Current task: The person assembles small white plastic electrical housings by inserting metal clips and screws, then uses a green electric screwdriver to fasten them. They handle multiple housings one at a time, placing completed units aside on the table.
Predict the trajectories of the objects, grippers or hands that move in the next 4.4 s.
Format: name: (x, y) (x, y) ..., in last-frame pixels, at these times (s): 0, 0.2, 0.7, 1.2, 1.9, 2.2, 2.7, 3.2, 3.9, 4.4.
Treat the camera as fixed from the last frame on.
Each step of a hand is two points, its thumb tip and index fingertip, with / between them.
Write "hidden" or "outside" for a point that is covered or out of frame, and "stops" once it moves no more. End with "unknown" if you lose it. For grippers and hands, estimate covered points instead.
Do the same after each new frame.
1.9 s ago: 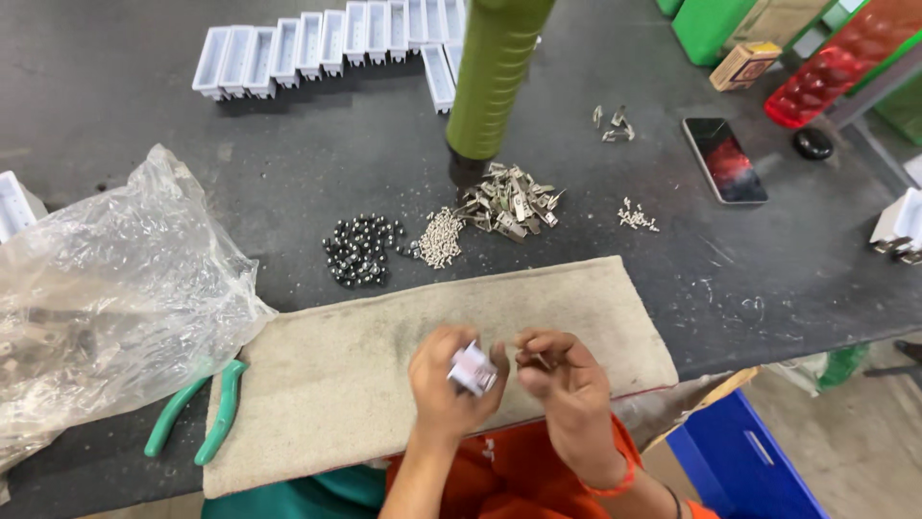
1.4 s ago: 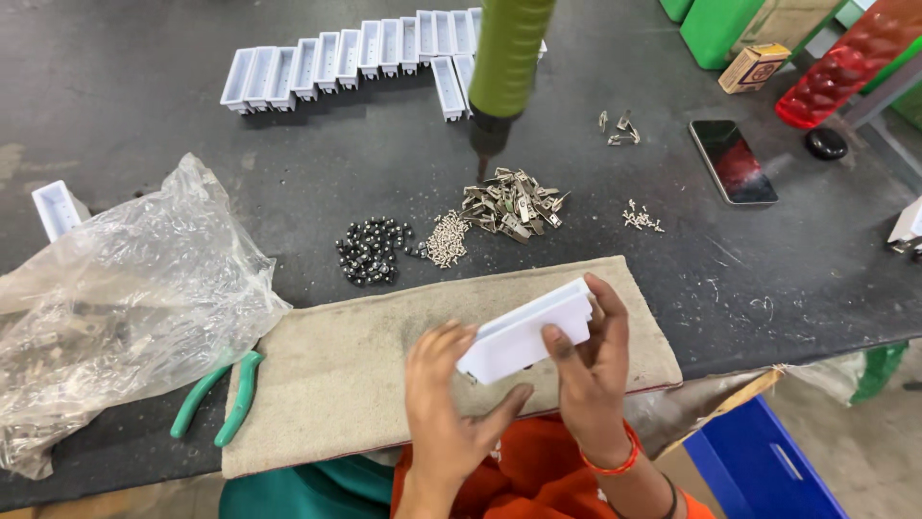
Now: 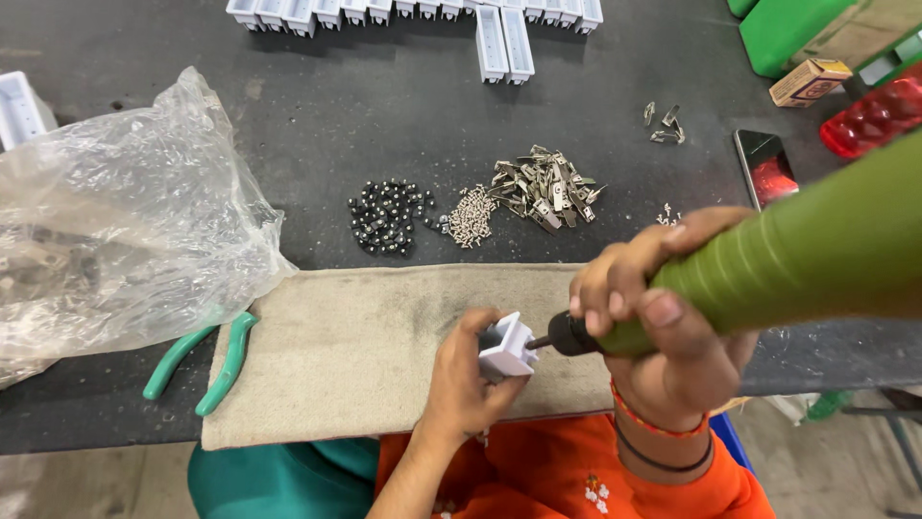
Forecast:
green electric screwdriver: (771, 262) (760, 268) (800, 149) (689, 103) stops
white plastic housing: (506, 347) (509, 349) (500, 331) (484, 321) (482, 323) (482, 323) (487, 327) (485, 326) (481, 333) (486, 336)
metal clip: hidden hidden hidden (542, 210) (552, 309) (549, 303) (523, 339) (500, 333) (489, 342) (495, 343)
left hand: (525, 369)/(498, 316) (528, 369)/(500, 316) (517, 350)/(492, 299) (511, 328)/(481, 287) (515, 324)/(476, 287) (528, 325)/(480, 280) (522, 336)/(487, 289) (510, 341)/(480, 282) (523, 339)/(487, 293) (524, 342)/(494, 293)
right hand: (670, 299)/(684, 247) (660, 303)/(684, 250) (772, 269)/(684, 187) (544, 216)/(552, 207) (559, 326)/(571, 305) (557, 329)/(561, 313) (528, 373)/(542, 336) (507, 358)/(514, 325) (531, 246)/(524, 236) (482, 234)/(486, 230)

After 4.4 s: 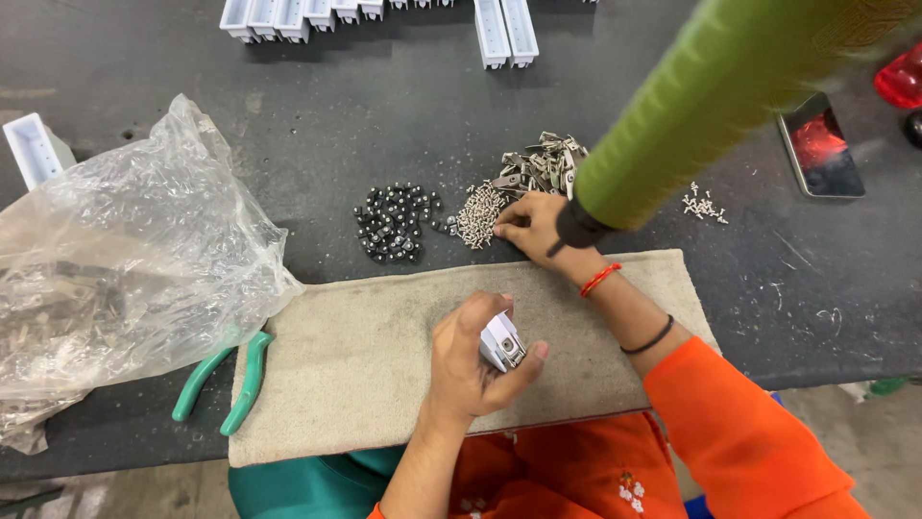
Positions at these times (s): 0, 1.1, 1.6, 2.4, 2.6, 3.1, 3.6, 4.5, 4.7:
green electric screwdriver: (706, 101) (706, 101) (706, 101) (706, 101) (706, 101) (706, 101) (706, 101) (789, 114) (786, 266)
white plastic housing: (500, 342) (514, 341) (515, 339) (517, 337) (520, 338) (520, 334) stops
metal clip: (510, 349) (524, 346) (526, 344) (528, 342) (529, 344) (529, 340) (529, 337) stops
small silver screw: (496, 228) hidden (529, 346) (526, 337) (528, 337) (526, 333) (525, 335) (527, 327) (532, 327)
left hand: (540, 345)/(505, 298) (552, 349)/(519, 295) (560, 342)/(523, 291) (557, 341)/(521, 287) (556, 342)/(526, 286) (553, 344)/(523, 287) (559, 341)/(525, 287) (558, 329)/(519, 285) (557, 333)/(520, 284)
right hand: (496, 228)/(501, 223) (544, 360)/(537, 338) (540, 346)/(536, 332) (539, 342)/(532, 325) (542, 344)/(535, 327) (550, 351)/(537, 336) (545, 352)/(542, 342) (768, 133)/(772, 92) (804, 270)/(789, 239)

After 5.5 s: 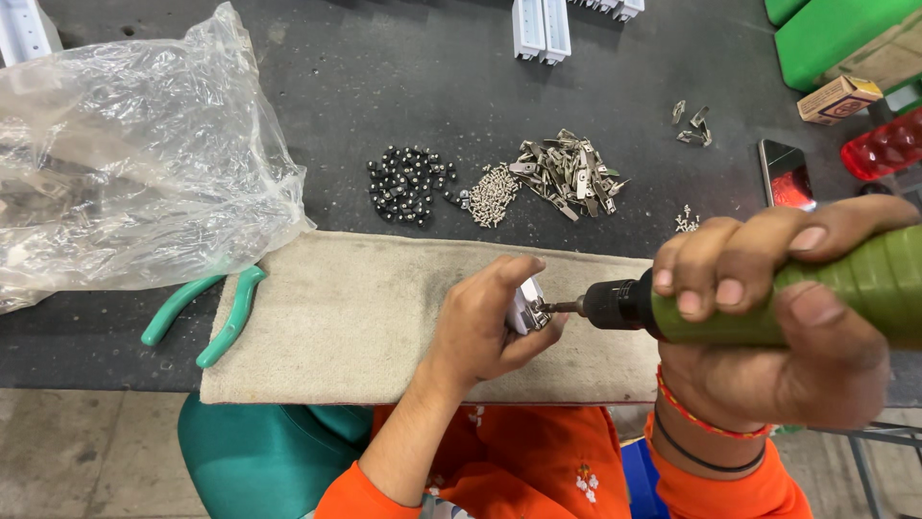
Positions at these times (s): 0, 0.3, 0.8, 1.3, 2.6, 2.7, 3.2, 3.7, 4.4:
green electric screwdriver: (792, 296) (776, 295) (708, 317) (765, 258) (627, 80) (627, 80) hidden hidden hidden
white plastic housing: (526, 306) (529, 308) (545, 331) (537, 322) (500, 376) (503, 395) (585, 435) (869, 403) outside
metal clip: (537, 311) (540, 316) (560, 331) (547, 327) (485, 388) (485, 417) hidden hidden hidden
small silver screw: (540, 307) (544, 312) (566, 329) (550, 320) hidden hidden hidden hidden hidden
left hand: (562, 313)/(541, 264) (563, 321)/(541, 264) (582, 337)/(556, 287) (571, 332)/(547, 279) (455, 387)/(445, 346) (443, 368)/(452, 362) (518, 391)/(509, 360) (571, 354)/(559, 325) (495, 358)/(489, 341)
right hand: (813, 300)/(796, 275) (804, 315)/(792, 280) (840, 393)/(825, 340) (761, 305)/(759, 250) (545, 420)/(573, 407) (567, 437)/(601, 401) (646, 466)/(605, 419) (847, 466)/(867, 450) outside

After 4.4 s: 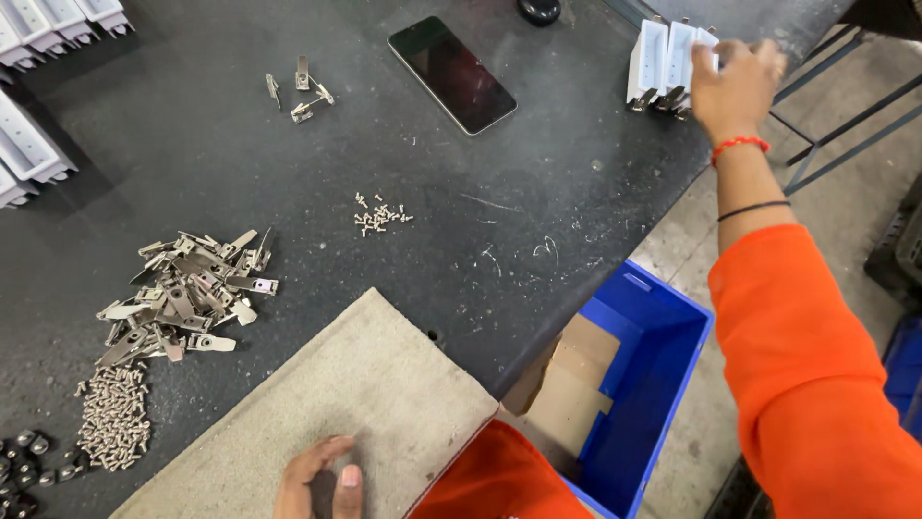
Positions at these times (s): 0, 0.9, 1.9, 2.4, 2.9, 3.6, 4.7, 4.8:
white plastic housing: (705, 58) (694, 41) stops
left hand: (351, 467)/(339, 448) (339, 466)/(334, 450) outside outside outside outside (250, 508)/(241, 492) (258, 505)/(247, 490)
right hand: (697, 48)/(713, 53) (608, 85)/(605, 78) (438, 280)/(432, 277) (440, 274)/(438, 277) (572, 350)/(568, 370) (464, 313)/(465, 305) (400, 361)/(403, 350) (391, 356)/(395, 344)

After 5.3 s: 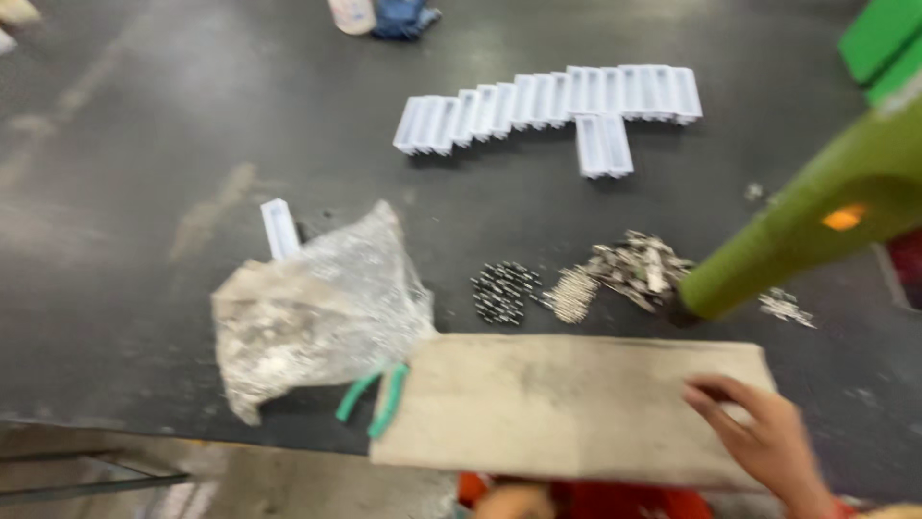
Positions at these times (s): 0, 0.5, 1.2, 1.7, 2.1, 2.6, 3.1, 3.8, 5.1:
green electric screwdriver: (821, 209) (821, 209) (821, 209) (821, 209) (821, 209) (845, 245) (823, 299) (778, 349) (743, 331)
white plastic housing: (591, 146) (591, 146) (582, 147) (588, 145) (584, 232) (576, 393) (592, 384) stops
left hand: (561, 501)/(557, 477) (592, 225)/(588, 213) (572, 168)/(560, 168) (581, 142)/(567, 148) (544, 146)/(539, 159) (561, 338)/(557, 356) (617, 448)/(581, 337) (621, 449)/(586, 348) (622, 451)/(584, 348)
right hand: (696, 405)/(701, 389) (659, 383)/(661, 376) (643, 387)/(646, 383) (642, 386)/(646, 383) (650, 385)/(655, 382) (860, 383)/(804, 268) (686, 329)/(712, 294) (648, 365)/(673, 344) (624, 353)/(648, 338)

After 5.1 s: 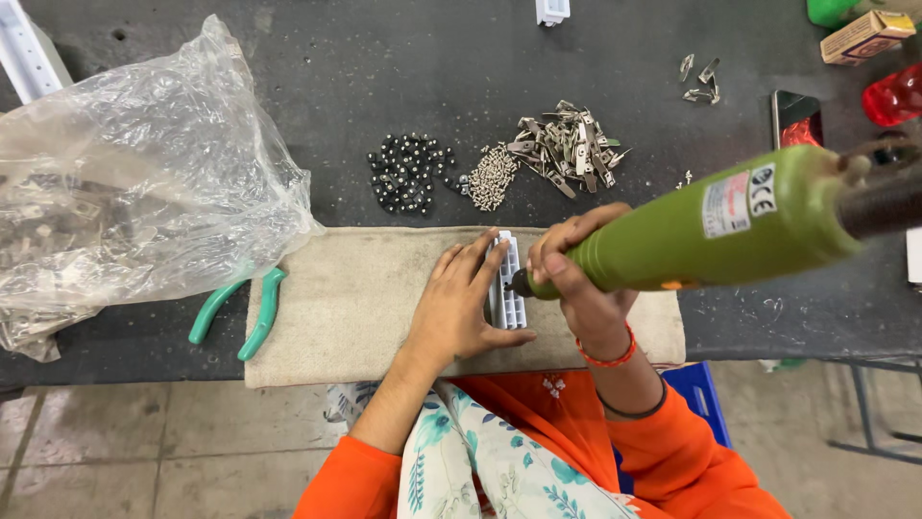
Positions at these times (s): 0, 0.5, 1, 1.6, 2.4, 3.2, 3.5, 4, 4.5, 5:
green electric screwdriver: (691, 231) (772, 236) (778, 247) (771, 249) (762, 252) (745, 249) (742, 249) (724, 249) (720, 248) (702, 242)
black round-headed screw: hidden hidden (392, 198) (514, 280) (516, 284) (514, 285) (515, 284) (516, 287) (517, 287) (505, 289)
left hand: (530, 339)/(500, 239) (398, 211)/(407, 187) (398, 204)/(398, 191) (508, 292)/(508, 274) (512, 294)/(509, 282) (507, 301)/(509, 285) (508, 301)/(510, 286) (506, 300)/(509, 285) (512, 301)/(512, 282) (534, 332)/(485, 258)
right hand: (551, 250)/(580, 233) (604, 249)/(632, 230) (596, 259)/(626, 236) (600, 259)/(632, 233) (599, 259)/(629, 238) (594, 254)/(621, 235) (597, 255)/(624, 235) (583, 250)/(612, 238) (571, 251)/(602, 234) (569, 249)/(602, 230)

